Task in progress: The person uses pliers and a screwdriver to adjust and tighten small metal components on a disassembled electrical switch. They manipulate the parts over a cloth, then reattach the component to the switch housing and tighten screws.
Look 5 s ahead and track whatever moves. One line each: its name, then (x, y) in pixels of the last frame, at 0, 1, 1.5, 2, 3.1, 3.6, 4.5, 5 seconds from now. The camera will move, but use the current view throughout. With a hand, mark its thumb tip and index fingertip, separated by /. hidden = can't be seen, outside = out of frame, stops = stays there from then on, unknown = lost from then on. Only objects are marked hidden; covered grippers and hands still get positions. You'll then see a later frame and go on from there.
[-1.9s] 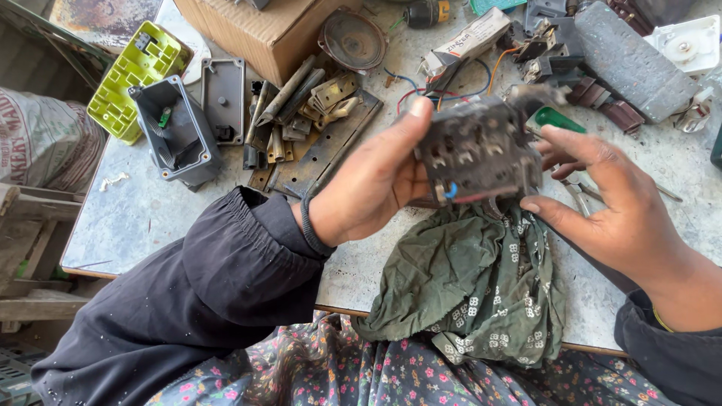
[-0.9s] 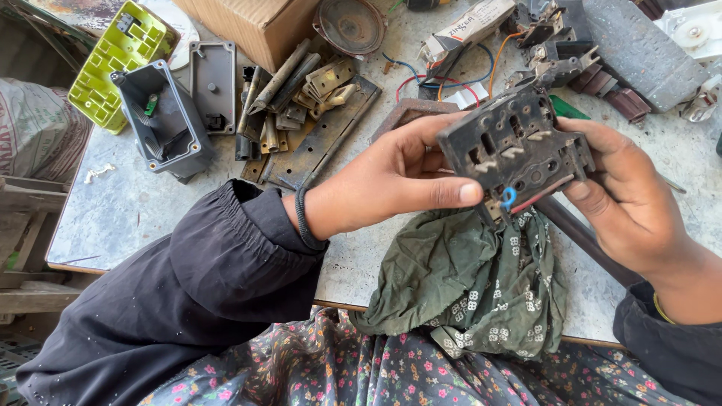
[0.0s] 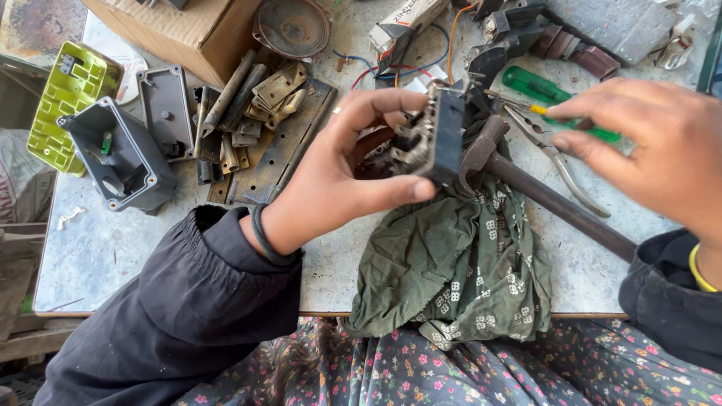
black electrical switch block: (438, 138) (463, 146) (501, 99) (502, 108) (403, 130) (382, 139) (393, 152) (369, 138)
green patterned cloth: (453, 265) (471, 267) (459, 257) (421, 235) (429, 246) stops
green screwdriver with yellow collar: (566, 120) (566, 120) hidden hidden (561, 127) (586, 110) (462, 252) (461, 247)
left hand: (427, 193)/(423, 103) (420, 262)/(381, 232) (421, 193)/(382, 209) (331, 79)/(380, 79) (421, 171)/(392, 48) (356, 146)/(391, 50) (397, 173)/(397, 81) (286, 94)/(361, 74)
right hand: (559, 139)/(560, 112) (502, 187)/(497, 115) (535, 154)/(544, 102) (545, 159)/(560, 110) (579, 150)/(586, 128) (591, 146)/(592, 124) (487, 270)/(458, 232) (487, 268)/(448, 225)

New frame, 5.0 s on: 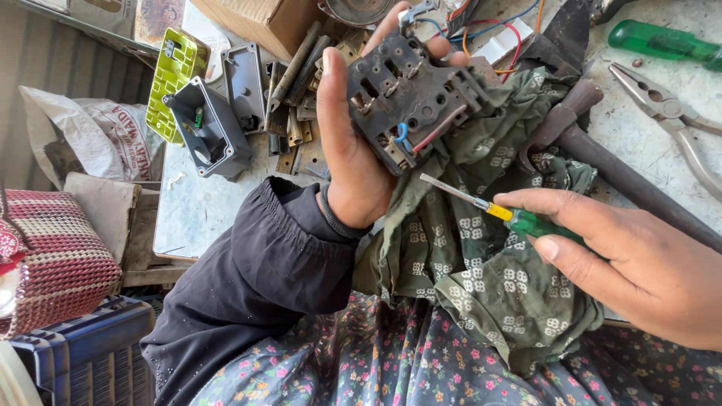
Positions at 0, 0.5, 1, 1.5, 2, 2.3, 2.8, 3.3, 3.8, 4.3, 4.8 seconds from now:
black electrical switch block: (408, 99) (400, 89) (392, 85) (393, 82) (384, 81) (396, 79) (397, 75) (386, 74) stops
green screwdriver with yellow collar: (516, 219) (495, 215) (485, 207) (487, 204) (484, 203) (500, 178) (517, 169) (505, 186) (501, 185) (498, 183) (510, 173)
left hand: (321, 57)/(402, 27) (318, 55)/(395, 15) (334, 58)/(392, 27) (326, 61)/(386, 32) (330, 61)/(368, 15) (336, 59)/(364, 6) (336, 61)/(367, 3) (312, 56)/(360, 1) (311, 57)/(358, 3) (309, 58)/(355, 2) (316, 63)/(358, 3)
right hand: (542, 243)/(503, 194) (529, 228)/(482, 211) (516, 208)/(467, 225) (516, 202)/(469, 226) (504, 218)/(471, 200) (514, 195)/(489, 159) (523, 188)/(504, 150) (525, 187)/(495, 182) (519, 183)/(485, 182) (514, 183)/(482, 177) (511, 192)/(489, 160)

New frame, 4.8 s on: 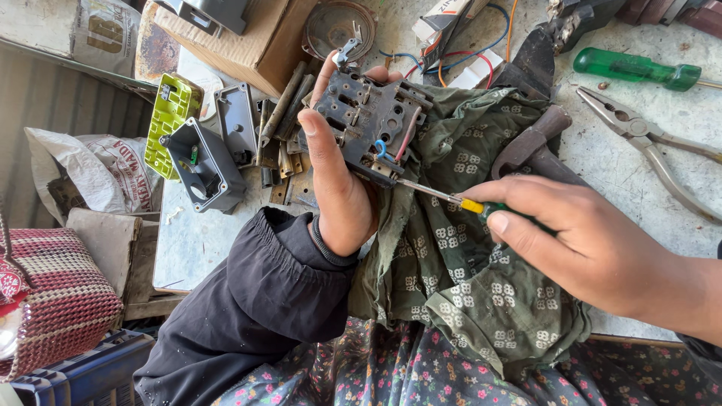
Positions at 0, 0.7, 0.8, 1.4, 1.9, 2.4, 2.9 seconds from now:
left hand: (298, 121)/(337, 62) (304, 123)/(338, 63) (303, 120)/(340, 61) (306, 117)/(339, 61) (302, 114)/(341, 60) (292, 104)/(356, 61) (291, 107)/(361, 67)

